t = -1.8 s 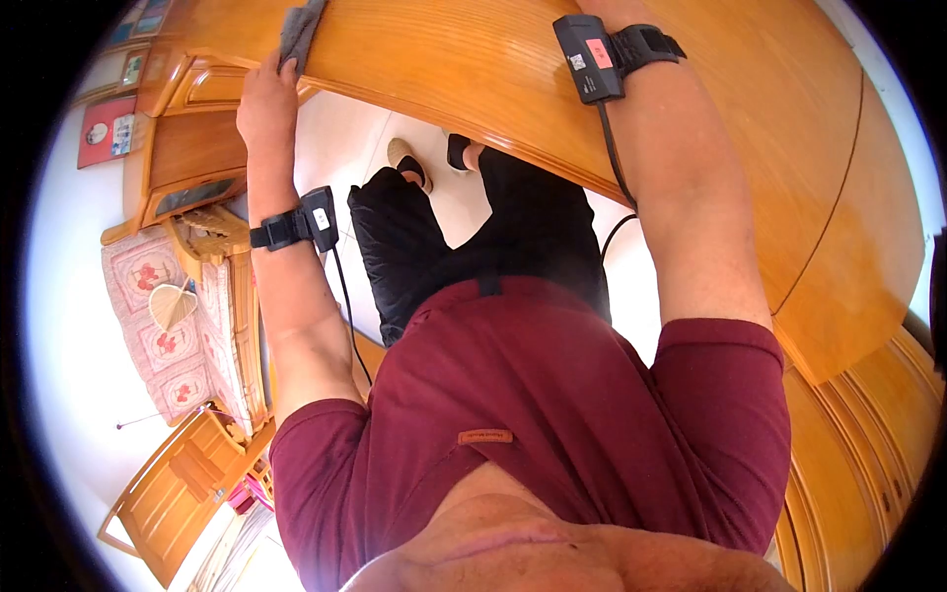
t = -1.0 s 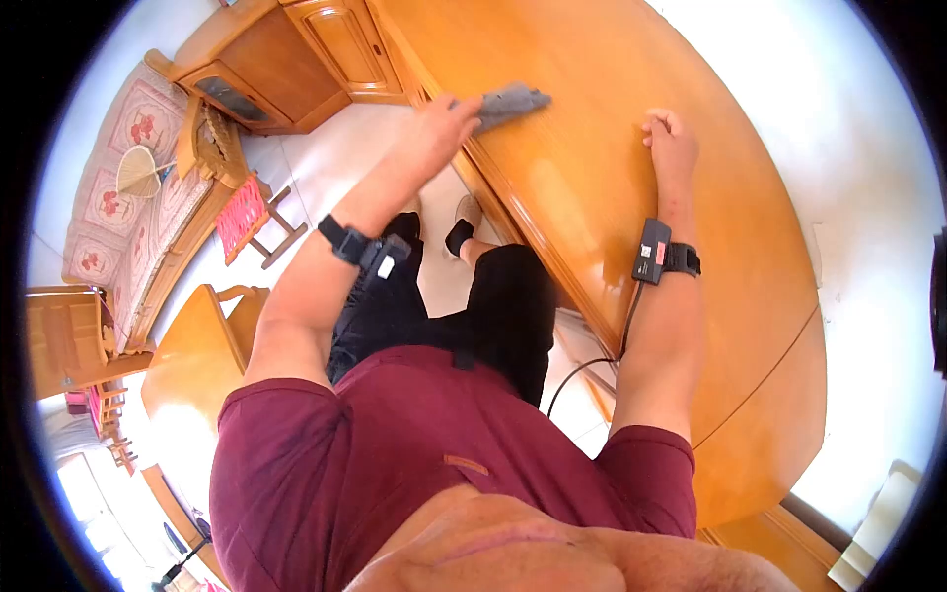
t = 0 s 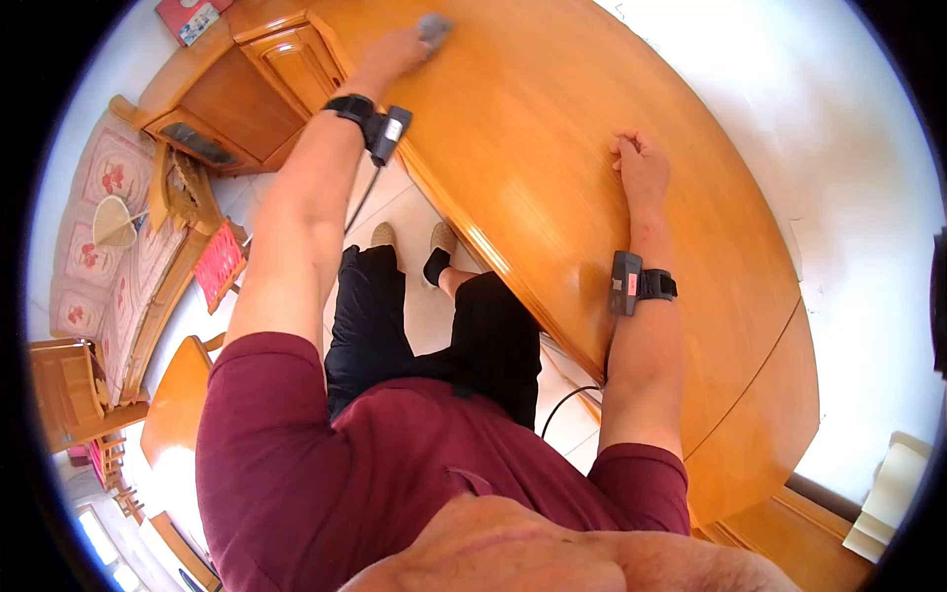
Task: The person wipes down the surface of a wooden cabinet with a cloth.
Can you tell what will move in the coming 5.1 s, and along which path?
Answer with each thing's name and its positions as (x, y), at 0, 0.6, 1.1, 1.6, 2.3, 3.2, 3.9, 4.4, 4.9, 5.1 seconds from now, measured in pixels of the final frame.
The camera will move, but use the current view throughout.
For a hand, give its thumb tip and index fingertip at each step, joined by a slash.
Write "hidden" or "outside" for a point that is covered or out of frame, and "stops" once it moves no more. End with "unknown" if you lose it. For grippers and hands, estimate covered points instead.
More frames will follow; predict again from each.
gray cloth: (432, 30) (540, 90) (547, 47) (533, 87) (566, 158) (561, 162) (563, 187) (698, 419) (578, 225) (595, 278)
left hand: (427, 46)/(421, 45) (517, 98)/(525, 88) (543, 64)/(538, 55) (507, 99)/(512, 90) (541, 143)/(547, 116) (458, 100)/(438, 80) (460, 97)/(442, 70) (470, 98)/(451, 70) stops
right hand: (623, 140)/(616, 138) (635, 136)/(632, 128) (644, 131)/(645, 125) (684, 139)/(682, 131) (669, 134)/(670, 129) (591, 136)/(600, 128) (552, 189)/(561, 176) (692, 416)/(720, 417) (541, 258)/(554, 242) (573, 318)/(579, 300)

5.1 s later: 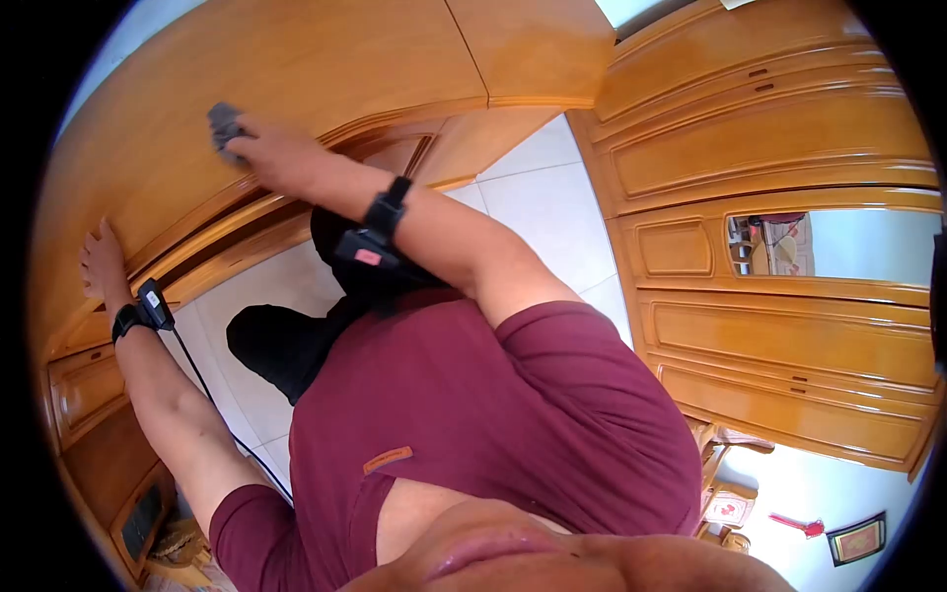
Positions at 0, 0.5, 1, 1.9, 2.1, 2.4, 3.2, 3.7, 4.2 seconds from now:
gray cloth: (226, 130) (464, 47) (469, 42) outside outside (179, 110) (580, 60) (457, 66) (564, 74)
left hand: (104, 222)/(86, 234) (104, 225)/(87, 237) (108, 212)/(86, 225) (119, 193)/(97, 202) (118, 198)/(97, 207) (116, 200)/(95, 210) (109, 216)/(92, 216) (100, 229)/(98, 203) (105, 222)/(90, 217)
right hand: (252, 159)/(237, 149) (464, 69)/(465, 47) (461, 59)/(469, 38) (412, 6)/(416, 3) (368, 13)/(370, 11) (203, 133)/(202, 130) (572, 78)/(570, 61) (484, 100)/(470, 83) (563, 99)/(559, 79)

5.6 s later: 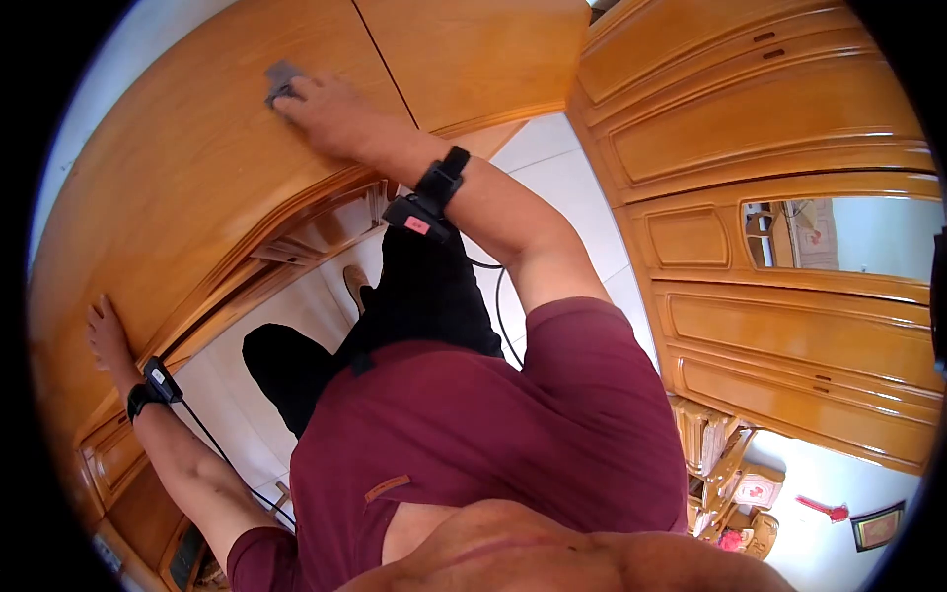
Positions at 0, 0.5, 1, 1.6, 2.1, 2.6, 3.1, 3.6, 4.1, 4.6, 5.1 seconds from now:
gray cloth: (281, 83) (509, 17) (526, 16) (403, 23) (498, 13) (571, 18) (537, 20) (252, 112) (220, 181) stops
left hand: (104, 298)/(90, 307) (102, 302)/(88, 306) (105, 303)/(90, 310) (104, 303)/(90, 308) (100, 322)/(88, 325) (100, 318)/(91, 323) (107, 304)/(92, 313) (106, 292)/(95, 303) (105, 289)/(91, 298) (153, 219)/(153, 204) (190, 161)/(167, 150)
right hand: (306, 110)/(287, 98) (507, 24)/(505, 11) (521, 37)/(517, 18) (439, 39)/(416, 25) (564, 14)/(565, 7) (575, 11)/(574, 11) (530, 32)/(535, 31) (244, 150)/(250, 136) (373, 74)/(395, 46) (403, 75)/(427, 43) (404, 76)/(430, 49)

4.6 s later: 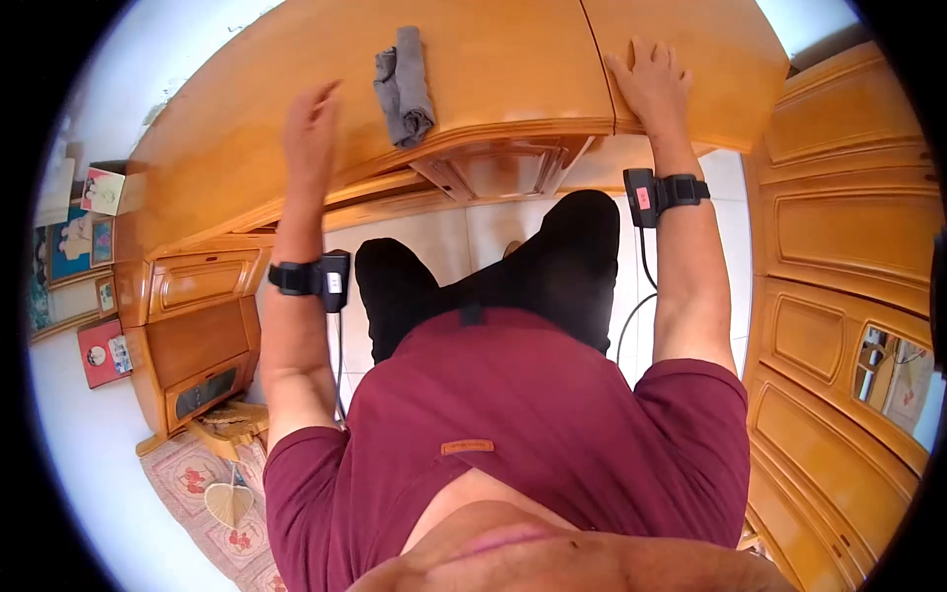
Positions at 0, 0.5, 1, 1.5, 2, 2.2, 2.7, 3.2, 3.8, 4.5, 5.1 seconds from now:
gray cloth: (404, 87) (404, 87) (374, 78) (232, 152) (498, 62) (460, 73) (509, 57) (450, 114) (317, 130) (259, 166) (193, 195)
left hand: (323, 96)/(326, 84) (377, 60)/(355, 42) (369, 122)/(368, 85) (256, 163)/(243, 150) (481, 99)/(486, 66) (444, 81)/(435, 53) (516, 95)/(515, 67) (421, 162)/(436, 133) (321, 162)/(314, 142) (272, 201)/(262, 182) (208, 207)/(199, 199)

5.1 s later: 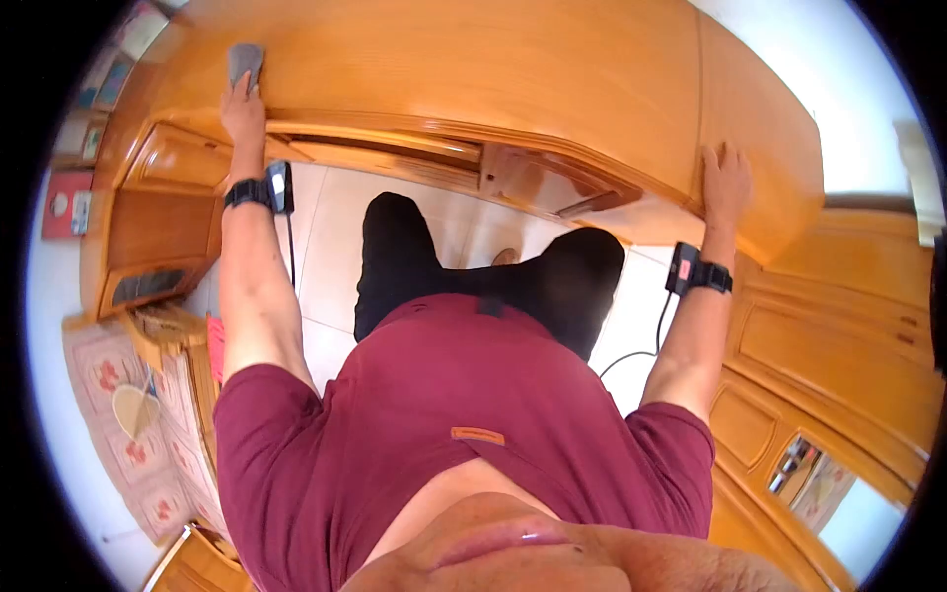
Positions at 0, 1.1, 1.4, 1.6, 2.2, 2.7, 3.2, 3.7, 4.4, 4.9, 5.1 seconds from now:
gray cloth: (244, 65) (438, 29) (520, 32) (677, 113) (300, 7) outside outside (352, 8) (635, 117) (621, 78) (581, 76)
left hand: (253, 84)/(247, 72) (414, 46)/(422, 22) (520, 65)/(531, 45) (652, 137)/(668, 128) (322, 19)/(326, 10) (625, 11)/(637, 4) outside (343, 37)/(348, 13) (468, 37)/(444, 3) (418, 50)/(405, 24) (414, 53)/(411, 28)
right hand: (707, 151)/(727, 145) (706, 147)/(726, 142) (706, 146)/(726, 145) (701, 148)/(722, 142) (707, 152)/(723, 146) (711, 154)/(721, 149) (710, 154)/(719, 148) (716, 155)/(724, 153) (719, 161)/(724, 158) (569, 92)/(605, 75) (567, 116)/(568, 89)

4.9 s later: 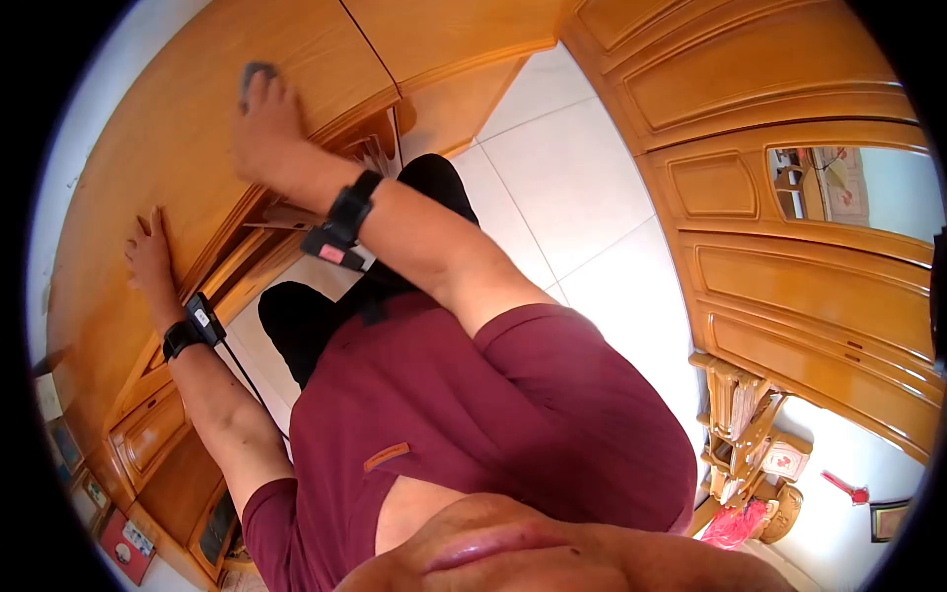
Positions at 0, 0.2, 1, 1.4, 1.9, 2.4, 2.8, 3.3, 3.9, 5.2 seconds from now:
gray cloth: (256, 81) (226, 124) (432, 13) (213, 128) (529, 4) (527, 14) outside (526, 7) outside (478, 28)
right hand: (230, 145)/(243, 97) (243, 163)/(226, 145) (437, 39)/(430, 22) (229, 160)/(222, 156) outside (509, 23)/(531, 2) outside (516, 20)/outside outside (450, 55)/(466, 27)

